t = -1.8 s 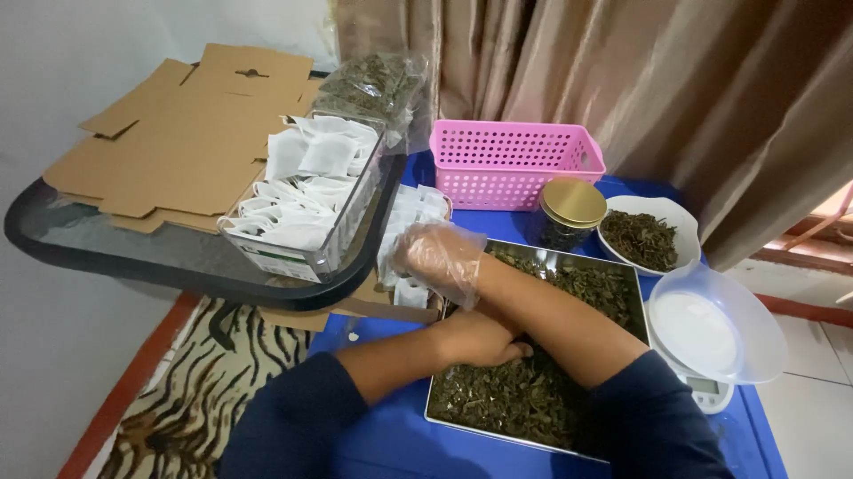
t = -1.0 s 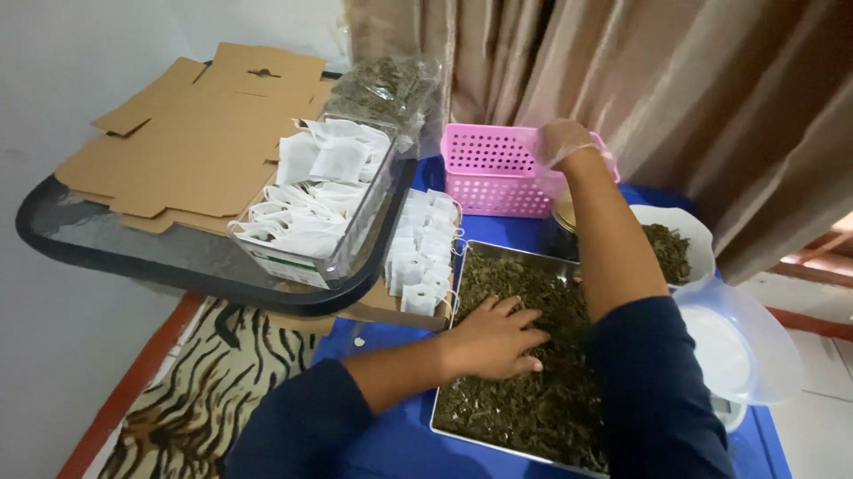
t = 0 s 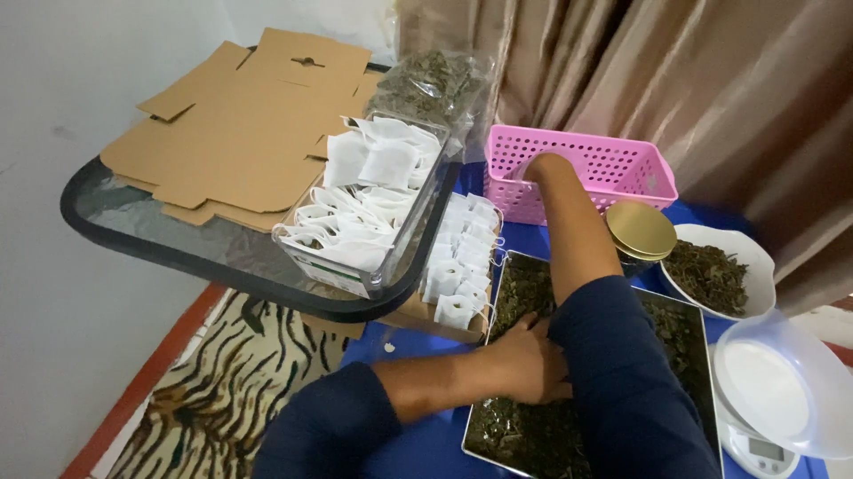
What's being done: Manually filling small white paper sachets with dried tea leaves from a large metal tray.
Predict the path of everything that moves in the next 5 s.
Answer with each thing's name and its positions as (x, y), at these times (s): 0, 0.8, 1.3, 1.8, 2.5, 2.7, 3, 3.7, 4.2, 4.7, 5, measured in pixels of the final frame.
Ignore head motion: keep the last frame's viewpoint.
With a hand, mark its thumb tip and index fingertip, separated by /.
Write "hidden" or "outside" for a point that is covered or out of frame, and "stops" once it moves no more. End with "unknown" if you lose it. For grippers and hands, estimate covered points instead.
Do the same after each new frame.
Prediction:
pink perforated plastic basket: (580, 177) (580, 177) (580, 177) (567, 181) (588, 150) (594, 154) (596, 149) (574, 172) stops
bunch of empty white sachets: hidden (534, 171) (608, 210) (582, 292) stops
white paper sachet: hidden hidden hidden hidden hidden hidden hidden hidden (597, 291) (624, 291) (597, 331)
left hand: (581, 391)/(563, 376) (580, 396)/(593, 363) (583, 397)/(596, 365) (587, 400)/(587, 367) (587, 396)/(588, 366) (587, 398)/(586, 367) (589, 398)/(587, 368) (587, 399)/(590, 368) (593, 399)/(596, 369) (584, 334)/(580, 311) (588, 318)/(584, 303)
right hand: (523, 179)/(536, 179) (546, 178)/(546, 177) (619, 205)/(624, 177) (575, 230)/(590, 205) (566, 190)/(571, 189) (563, 192)/(568, 189) (574, 192)/(579, 186) (594, 184)/(596, 178) (617, 287)/(624, 290) (656, 302)/(658, 292) (598, 337)/(595, 335)

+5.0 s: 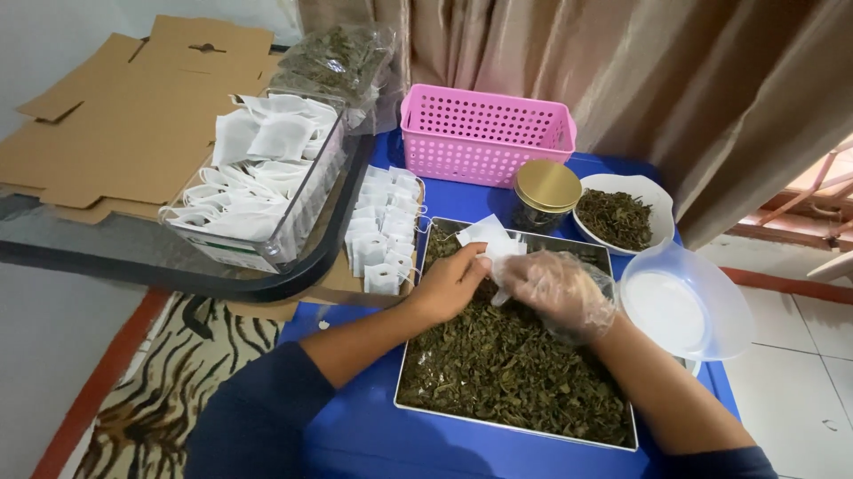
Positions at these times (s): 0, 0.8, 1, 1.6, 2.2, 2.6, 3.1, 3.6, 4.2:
white paper sachet: (501, 275) (492, 276) (492, 282) (492, 282) (491, 283) (491, 287) (494, 291) (496, 290) (501, 298)
left hand: (486, 262)/(488, 252) (475, 269)/(485, 251) (482, 272)/(482, 265) (484, 278)/(481, 273) (487, 269)/(486, 274) (488, 276)/(491, 266) (484, 277)/(492, 273) (485, 268)/(490, 266) (490, 274)/(496, 276)
right hand: (504, 281)/(505, 281) (513, 275)/(514, 261) (517, 272)/(511, 264) (515, 274)/(515, 265) (507, 275)/(508, 267) (511, 273)/(514, 269) (508, 277)/(519, 274) (500, 289)/(503, 284) (502, 283)/(502, 276)

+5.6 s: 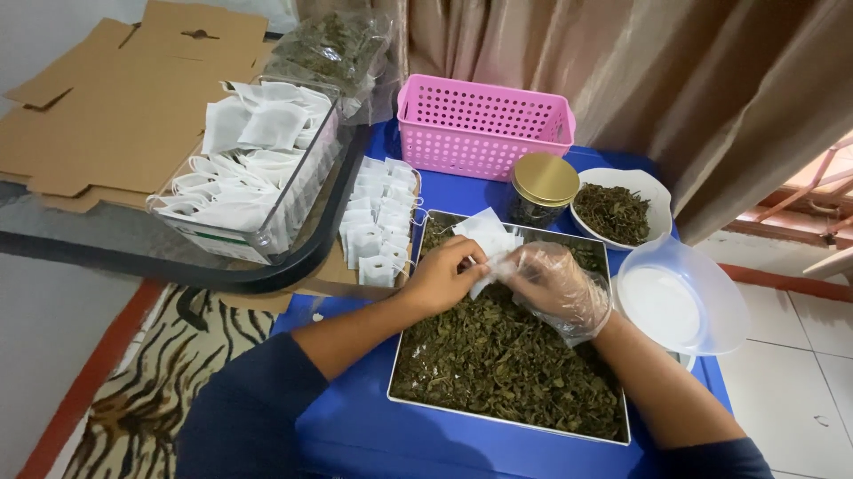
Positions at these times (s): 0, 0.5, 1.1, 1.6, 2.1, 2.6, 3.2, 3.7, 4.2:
right hand: (498, 276)/(503, 273) (512, 253)/(525, 252) (536, 332)/(511, 291) (529, 337)/(501, 322) (528, 326)/(520, 326) (543, 256)/(569, 277) (504, 271)/(524, 275) (511, 267)/(529, 270) (494, 266)/(497, 258)

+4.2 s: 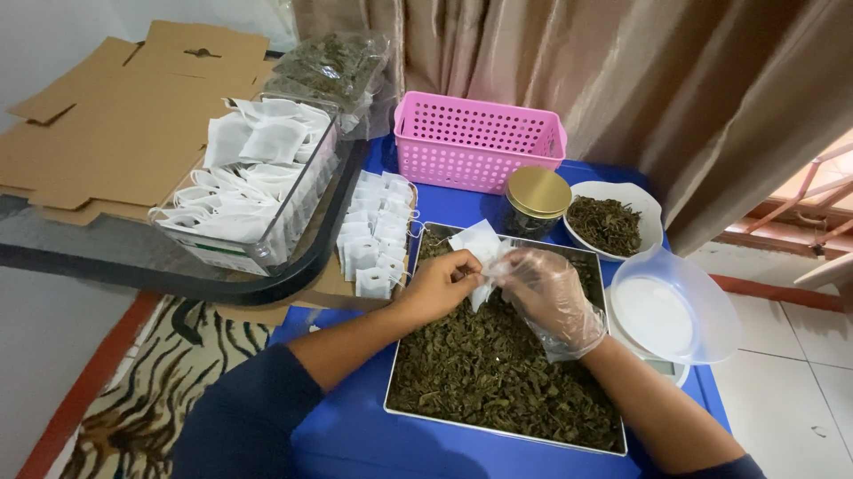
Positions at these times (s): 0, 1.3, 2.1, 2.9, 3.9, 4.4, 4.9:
left hand: (475, 280)/(480, 280) (474, 274)/(477, 268) (475, 279)/(478, 275) (470, 267)/(472, 266) (471, 267)/(472, 265) (477, 278)/(480, 276) (479, 276)/(481, 270)
right hand: (489, 276)/(492, 269) (496, 271)/(514, 272) (480, 283)/(491, 273) (486, 284)/(507, 280) (494, 290)/(513, 291) (500, 279)/(500, 276) (491, 277)/(500, 280)

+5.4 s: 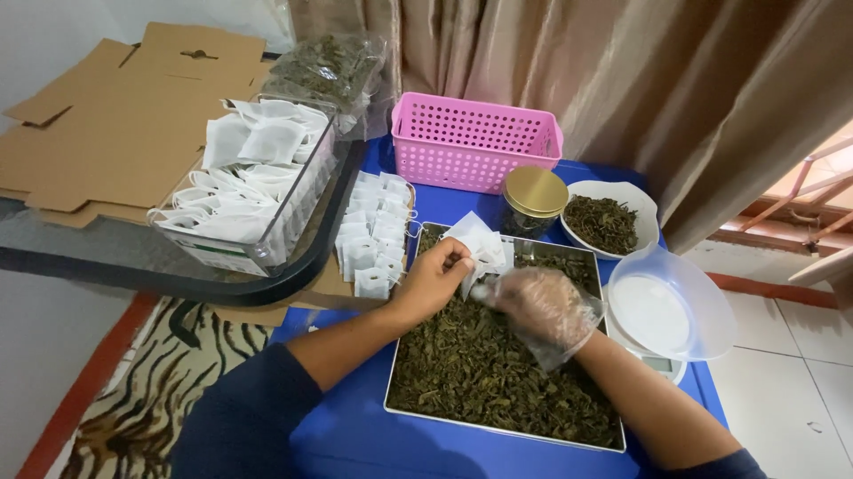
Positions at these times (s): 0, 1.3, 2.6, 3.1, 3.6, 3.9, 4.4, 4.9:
white paper sachet: (471, 279) (484, 290) (482, 287) (480, 289) (473, 297) (470, 299) (471, 280) (475, 277)
left hand: (468, 261)/(469, 261) (479, 283)/(484, 282) (475, 279)/(478, 275) (477, 276)/(481, 272) (475, 278)/(480, 276) (478, 276)/(480, 274) (469, 263)/(470, 262) (467, 267)/(468, 267)
right hand: (492, 303)/(505, 302) (496, 279)/(507, 271) (493, 268)/(503, 259) (490, 278)/(492, 281) (474, 287)/(494, 292) (474, 296)/(492, 297) (482, 313)/(490, 314) (543, 258)/(550, 268)

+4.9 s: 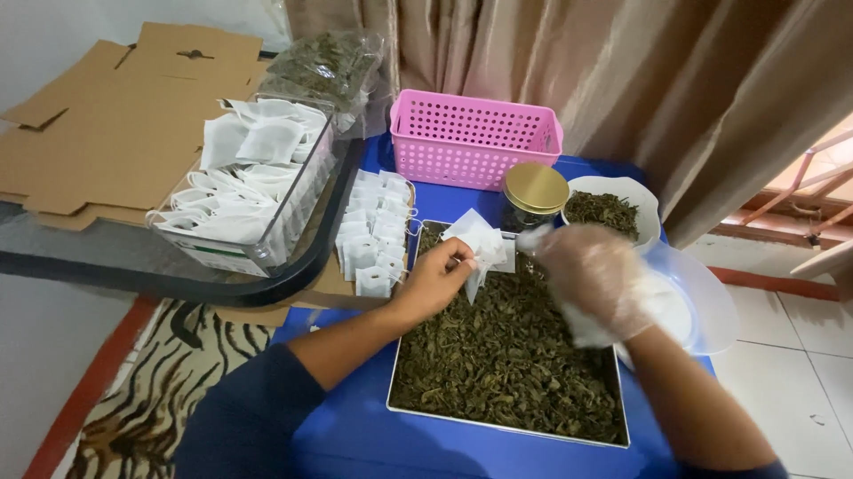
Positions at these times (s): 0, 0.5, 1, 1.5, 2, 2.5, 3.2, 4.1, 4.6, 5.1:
right hand: (545, 255)/(553, 266) (620, 220)/(610, 229) (520, 283)/(530, 288) (533, 279)/(538, 274) (487, 278)/(500, 272) (485, 273)/(495, 277) (481, 315)/(487, 316) (496, 254)/(508, 244) (476, 271)/(495, 262) (496, 260)/(499, 253)

